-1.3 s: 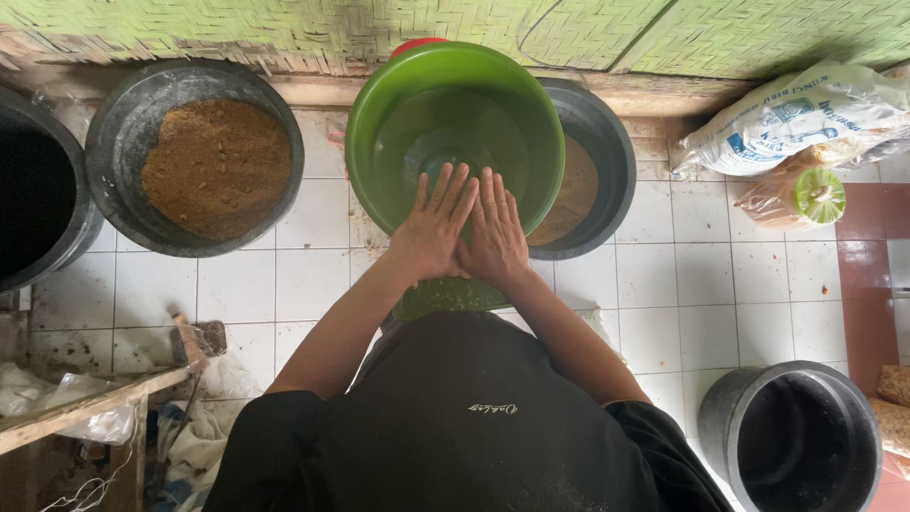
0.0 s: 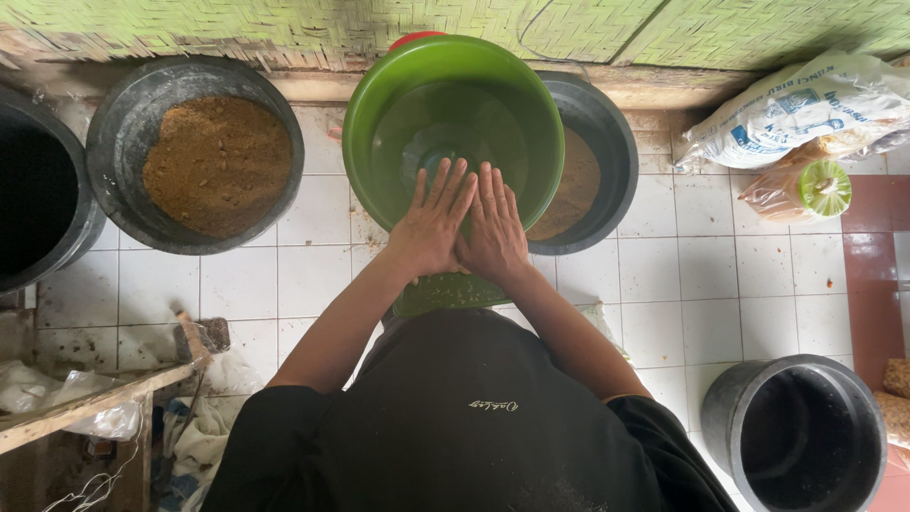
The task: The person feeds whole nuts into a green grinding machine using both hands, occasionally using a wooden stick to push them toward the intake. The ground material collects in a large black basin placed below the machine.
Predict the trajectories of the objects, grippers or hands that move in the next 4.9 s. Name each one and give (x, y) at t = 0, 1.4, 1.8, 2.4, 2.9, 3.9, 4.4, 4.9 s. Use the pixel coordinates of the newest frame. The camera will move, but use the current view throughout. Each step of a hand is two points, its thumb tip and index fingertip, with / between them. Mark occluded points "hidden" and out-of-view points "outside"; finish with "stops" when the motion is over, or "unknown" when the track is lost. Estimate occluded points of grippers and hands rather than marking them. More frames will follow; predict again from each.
pile of brown nuts: hidden hidden hidden hidden (422, 235) (422, 235) (422, 235) (432, 213)
left hand: (470, 267)/(467, 174) (479, 273)/(431, 194) (485, 266)/(435, 187) (487, 242)/(440, 165) (393, 190)/(368, 157) (423, 371)/(423, 371) (394, 338)/(408, 330) (441, 187)/(440, 163)

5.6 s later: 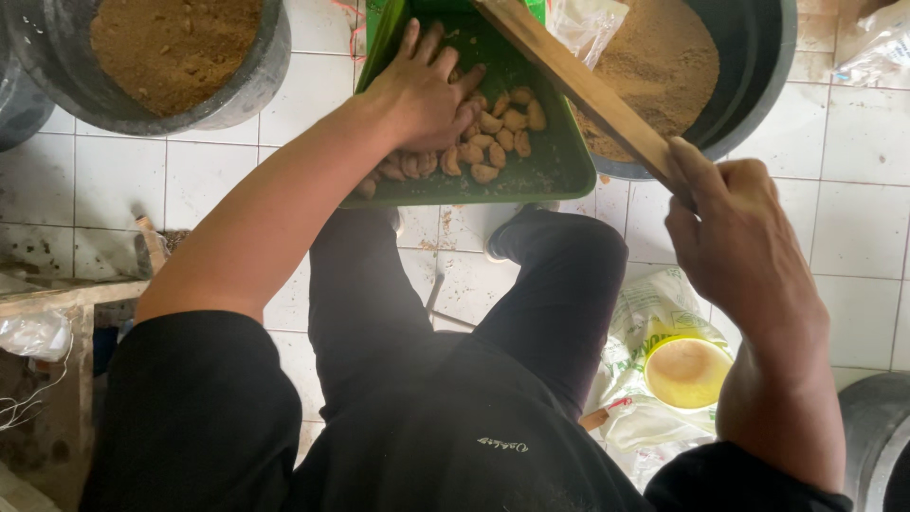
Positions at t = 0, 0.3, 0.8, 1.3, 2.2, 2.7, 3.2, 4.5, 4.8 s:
flat wooden stick: (586, 91) (558, 90) (503, 72) (546, 158) (534, 153) (491, 103) (509, 119) stops
left hand: (475, 103)/(478, 62) (480, 102)/(482, 72) (478, 99)/(484, 68) (473, 88)/(476, 40) (468, 100)/(484, 72) stops
right hand: (674, 201)/(678, 147) (611, 186)/(622, 141) (511, 134)/(535, 98) (581, 229)/(593, 194) (574, 247)/(581, 222) (507, 187)/(508, 151) (555, 228)/(551, 193) (532, 202)/(535, 171) (537, 206)/(542, 176)

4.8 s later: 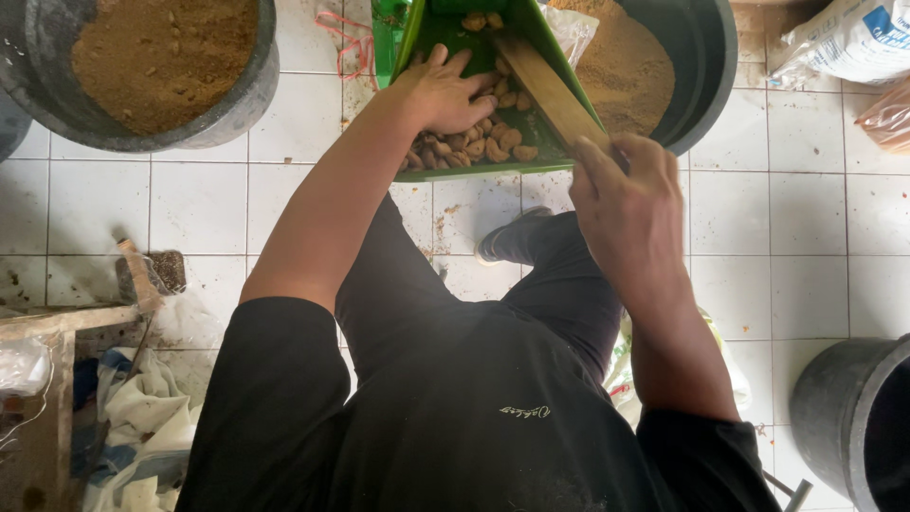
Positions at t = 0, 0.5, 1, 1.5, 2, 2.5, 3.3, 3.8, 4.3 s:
flat wooden stick: (550, 94) (550, 97) (542, 90) (550, 94) (520, 84) (546, 80) (548, 90) (547, 94) (530, 84)
right hand: (579, 167)/(581, 140) (575, 161)/(577, 136) (573, 161)/(574, 134) (573, 161)/(574, 133) (545, 153)/(545, 121) (579, 160)/(580, 134) (586, 165)/(588, 135) (577, 165)/(579, 137) (557, 159)/(557, 129)

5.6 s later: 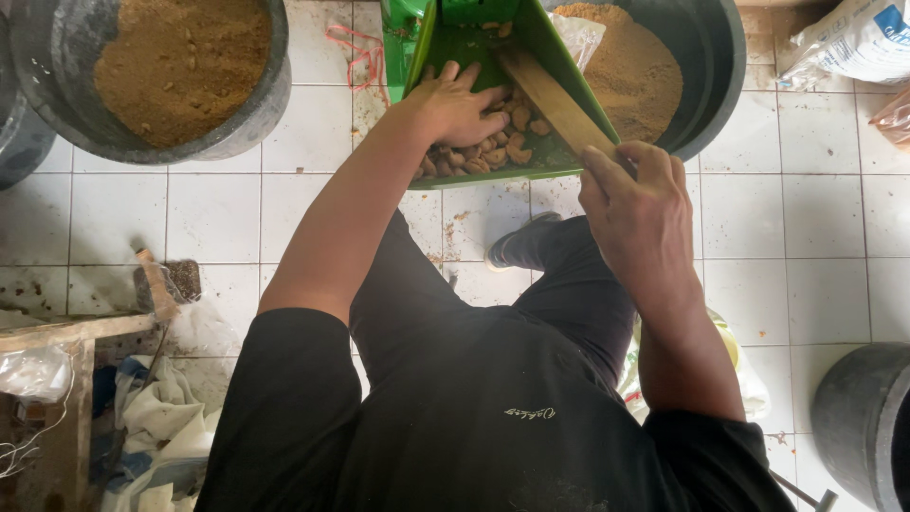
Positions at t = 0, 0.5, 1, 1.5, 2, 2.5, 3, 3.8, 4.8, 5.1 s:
flat wooden stick: (557, 107) (737, 115) (611, 130) (670, 99) (688, 126) (833, 278) (721, 219) hidden hidden hidden
pile of brown nuts: (478, 148) (478, 148) (475, 150) (460, 152) (471, 152) (461, 156) (483, 165) (468, 164) (468, 158) (459, 157)
left hand: (504, 121)/(507, 89) (503, 124)/(505, 89) (499, 128)/(501, 90) (493, 125)/(504, 83) (502, 129)/(515, 88) (481, 136)/(492, 88) (506, 144)/(523, 99) (487, 153)/(495, 108) (494, 115)/(498, 100) (491, 107)/(503, 102)
right hand: (589, 173)/(590, 147) (788, 202)/(778, 181) (632, 200)/(608, 187) (693, 208)/(678, 188) (726, 194)/(709, 183) (870, 306)/(856, 292) (743, 253)/(735, 248) (516, 98)/(505, 58) (516, 137)/(512, 124) (504, 151)/(509, 132)

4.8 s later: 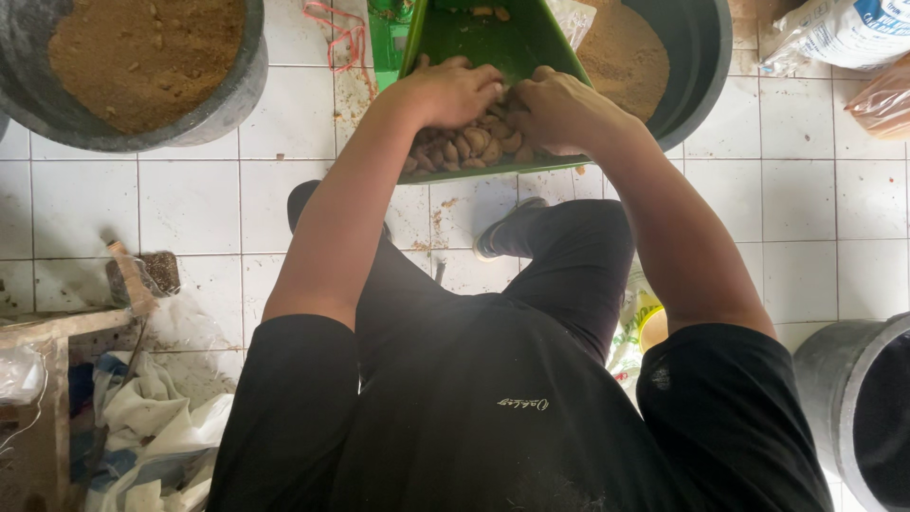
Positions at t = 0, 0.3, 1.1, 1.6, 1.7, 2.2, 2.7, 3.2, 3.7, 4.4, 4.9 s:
left hand: (497, 96)/(500, 80) (494, 88)/(505, 83) (497, 106)/(505, 90) (494, 123)/(504, 91) (492, 125)/(503, 91) (488, 129)/(498, 94) (487, 128)/(491, 93) (486, 125)/(498, 93) (484, 126)/(489, 100) (491, 131)/(489, 65) (502, 143)/(488, 75)
right hand: (520, 119)/(515, 106) (507, 133)/(512, 113) (783, 129)/(780, 127) unknown

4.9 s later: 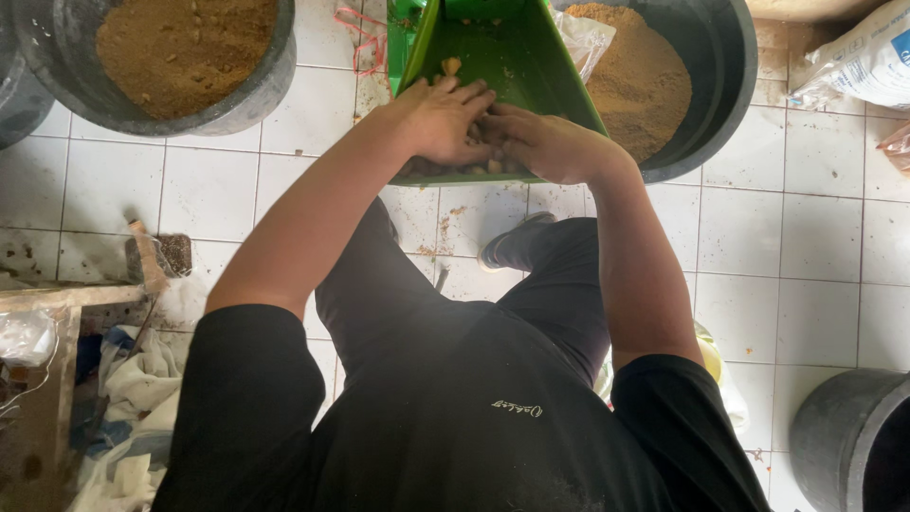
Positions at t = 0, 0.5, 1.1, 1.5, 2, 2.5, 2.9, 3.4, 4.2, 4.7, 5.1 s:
pile of brown nuts: (469, 161) (460, 149) (474, 157) (496, 148) (488, 154) (493, 150) (491, 150) (490, 148) (488, 150) (488, 147) (478, 149)
left hand: (497, 158)/(490, 91) (491, 86)/(469, 69) (488, 125)/(507, 104) (487, 136)/(496, 113) (486, 135)/(497, 115) (487, 136)/(495, 115) (487, 137)/(495, 115) (485, 138)/(495, 118) stops
right hand: (503, 149)/(478, 123) (499, 152)/(486, 131) (517, 142)/(503, 129) (527, 130)/(508, 69) (501, 75)/(463, 31) (488, 67)/(458, 22) (495, 66)/(473, 25) (483, 66)/(456, 28) (488, 74)/(475, 33) (491, 70)/(485, 53) (473, 64)/(471, 55)

